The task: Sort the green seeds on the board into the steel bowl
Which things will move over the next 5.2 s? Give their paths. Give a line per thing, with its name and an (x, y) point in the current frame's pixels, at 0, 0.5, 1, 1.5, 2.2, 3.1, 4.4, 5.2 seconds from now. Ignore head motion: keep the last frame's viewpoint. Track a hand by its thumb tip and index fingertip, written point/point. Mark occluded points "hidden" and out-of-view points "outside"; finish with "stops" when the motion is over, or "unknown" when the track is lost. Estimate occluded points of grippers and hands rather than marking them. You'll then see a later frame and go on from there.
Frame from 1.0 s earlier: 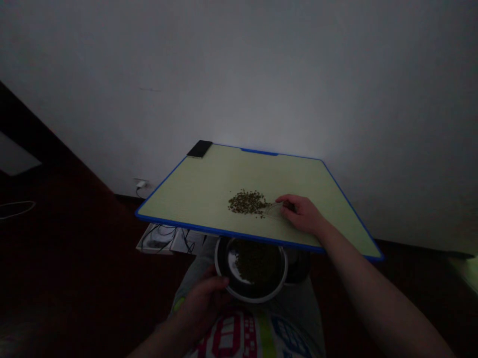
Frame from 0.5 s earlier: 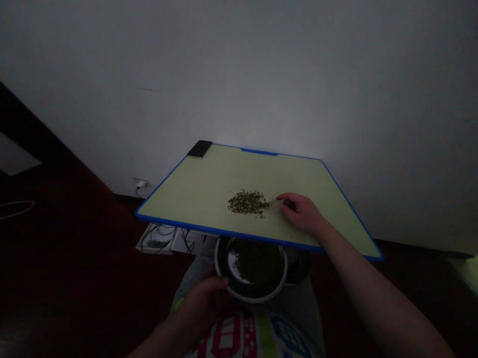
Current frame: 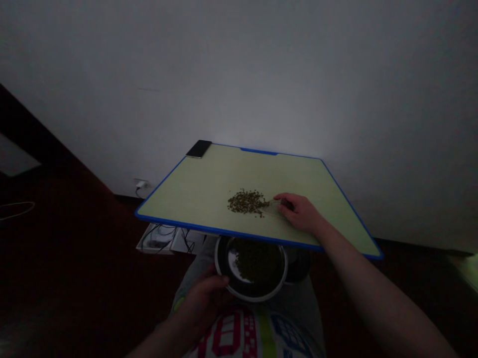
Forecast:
small clear plastic scraper: (274, 207) (271, 207) (270, 206) (269, 206) (267, 207) (266, 210) (264, 216) (260, 228)
right hand: (280, 206)/(272, 202) (277, 205)/(269, 200) (276, 205)/(268, 199) (276, 206)/(266, 201) (275, 206)/(265, 200) (274, 207)/(265, 202) (268, 214)/(259, 207) (266, 228)/(256, 222)

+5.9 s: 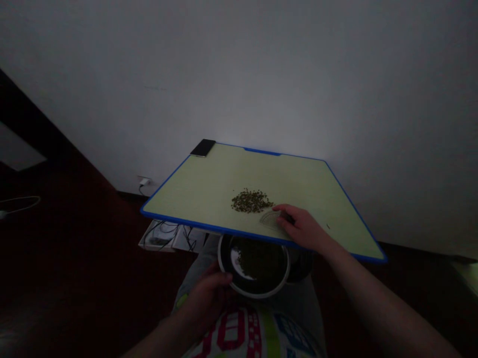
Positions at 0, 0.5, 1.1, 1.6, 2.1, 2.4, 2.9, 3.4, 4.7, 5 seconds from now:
steel bowl of green seeds: (255, 262) (240, 254) (229, 245) (229, 243) stops
larger steel bowl of pale grains: (300, 264) (300, 264) (300, 264) (300, 264) (300, 264) (300, 264) (290, 260) (297, 261) (300, 274) (300, 272)
small clear plastic scraper: (270, 217) (273, 210) (295, 211) (292, 190) (288, 183) (288, 183) (284, 188) (283, 189) (273, 194) (275, 195)
left hand: (235, 278)/(237, 260) (223, 272)/(224, 257) (211, 258)/(209, 253) unknown
right hand: (279, 218)/(271, 212) (282, 213)/(276, 206) (302, 212)/(298, 206) (298, 193)/(296, 194) (292, 183)/(288, 178) (293, 184)/(288, 179) (290, 188)/(285, 183) (289, 188)/(285, 186) (278, 189)/(268, 189) (281, 191)/(271, 190)

